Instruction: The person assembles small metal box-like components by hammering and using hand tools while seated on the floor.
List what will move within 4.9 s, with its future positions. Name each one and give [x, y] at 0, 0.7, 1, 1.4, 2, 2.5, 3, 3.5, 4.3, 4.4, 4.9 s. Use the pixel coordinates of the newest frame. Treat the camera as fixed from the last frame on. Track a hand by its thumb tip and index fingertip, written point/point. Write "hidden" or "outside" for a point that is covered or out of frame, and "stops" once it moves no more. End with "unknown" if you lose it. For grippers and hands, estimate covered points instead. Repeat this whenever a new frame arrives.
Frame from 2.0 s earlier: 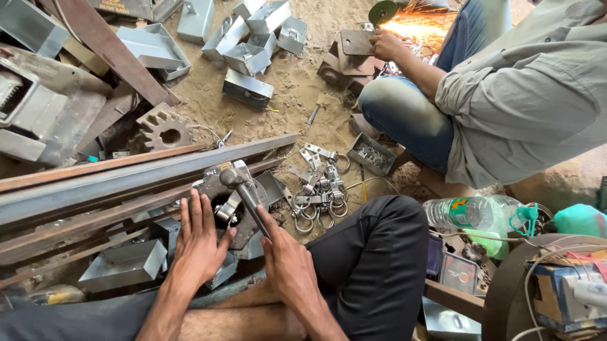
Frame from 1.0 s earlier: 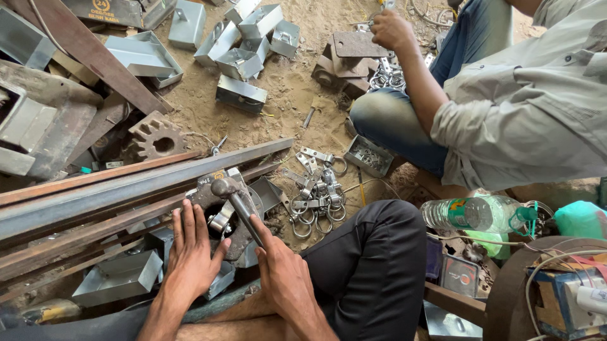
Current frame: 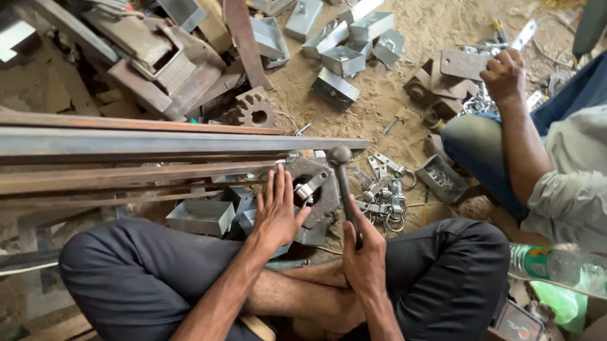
ball-peen hammer: [344, 188] [331, 195] [326, 190] [333, 192] [333, 192] [344, 190] [338, 190] [341, 186] [337, 188] [332, 181] [336, 184]
left hand: [310, 208]/[284, 170] [308, 209]/[283, 171] [307, 208]/[280, 170] [305, 207]/[282, 167] [304, 208]/[282, 169] [300, 208]/[293, 188] [291, 194]/[280, 174] [305, 207]/[287, 170] [303, 211]/[288, 175] stops
right hand: [347, 223]/[353, 195] [336, 225]/[341, 198] [329, 221]/[333, 192] [336, 229]/[341, 202] [336, 228]/[341, 196] [345, 224]/[352, 194] [339, 226]/[346, 196] [343, 219]/[349, 192] [338, 218]/[344, 193] stops

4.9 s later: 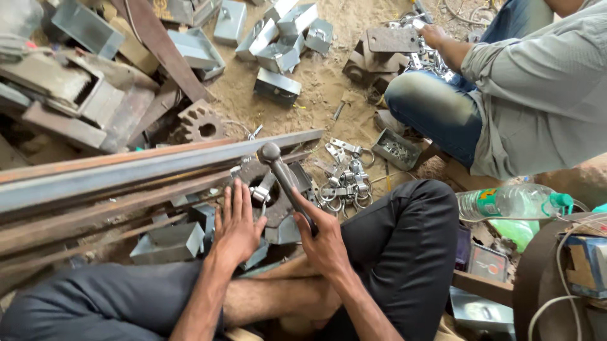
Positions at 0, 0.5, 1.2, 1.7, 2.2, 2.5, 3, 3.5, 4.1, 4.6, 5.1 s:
ball-peen hammer: [285, 181] [287, 184] [306, 177] [297, 187] [294, 186] [292, 187] [294, 182] [299, 168] [289, 183] stops
steel hasp strap with ring: [261, 192] [263, 191] [265, 192] [258, 192] [245, 180] [246, 180] [256, 178] [262, 183] [264, 182] [260, 183] [256, 189]
left hand: [265, 218]/[242, 185] [268, 215]/[244, 184] [268, 222]/[252, 191] [267, 223]/[243, 186] [230, 196]/[227, 179] [228, 206]/[224, 183] [262, 196]/[233, 172] [268, 198]/[240, 171] [270, 201]/[241, 173] [266, 202]/[236, 173] [260, 209]/[232, 179]
right hand: [295, 215]/[295, 186] [296, 218]/[294, 184] [309, 211]/[317, 181] [303, 216]/[305, 184] [301, 215]/[302, 186] [300, 215]/[300, 188] [298, 210]/[303, 181] [304, 201]/[308, 177] [296, 211]/[297, 183] [297, 206]/[296, 181] [296, 217]/[296, 185]

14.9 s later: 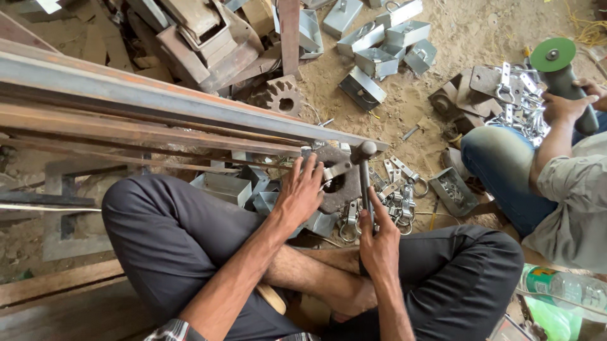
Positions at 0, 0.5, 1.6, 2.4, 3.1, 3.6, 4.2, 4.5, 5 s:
ball-peen hammer: [365, 182] [372, 180] [369, 182] [368, 170] [356, 173] [365, 167] [346, 177] stops
steel hasp strap with ring: [329, 173] [327, 178] [329, 175] [326, 175] [325, 177] [327, 176] [319, 180] stops
left hand: [319, 195]/[317, 163] [320, 177]/[317, 178] [300, 191]/[318, 156] [329, 197]/[307, 161] [331, 199]/[306, 164] [332, 199]/[306, 163] [322, 203]/[299, 166] stops
right hand: [363, 210]/[374, 188] [368, 210]/[378, 187] [364, 207]/[377, 186] [363, 203]/[376, 178] [354, 202]/[364, 174] [361, 200]/[373, 174] [342, 209]/[353, 177] [344, 209]/[351, 181] [346, 206]/[354, 176]

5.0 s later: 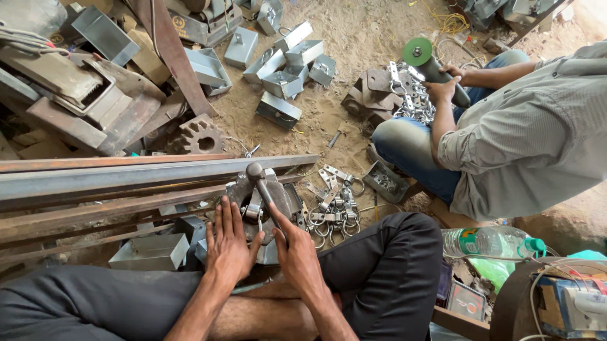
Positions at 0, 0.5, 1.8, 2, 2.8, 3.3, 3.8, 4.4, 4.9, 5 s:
ball-peen hammer: [267, 199] [269, 191] [279, 191] [272, 197] [276, 202] [272, 204] [274, 197] [278, 201] stops
steel hasp strap with ring: [253, 209] [255, 206] [257, 206] [253, 209] [255, 211] [250, 211] [239, 203] [233, 199] [262, 144] [262, 144]
left hand: [263, 233]/[230, 203] [265, 231]/[233, 202] [268, 228]/[234, 199] [266, 231]/[232, 202] [267, 235]/[244, 206] [261, 237]/[243, 207] [239, 210]/[241, 217] [228, 192]/[240, 190] [237, 129]/[238, 124] [253, 173]/[251, 160]
right hand: [275, 230]/[273, 199] [275, 227]/[274, 199] [288, 226]/[287, 198] [282, 234]/[280, 202] [280, 239]/[281, 203] [277, 239]/[277, 206] [280, 227]/[283, 200] [284, 235]/[284, 204] [292, 246]/[285, 213] [292, 248]/[287, 212]

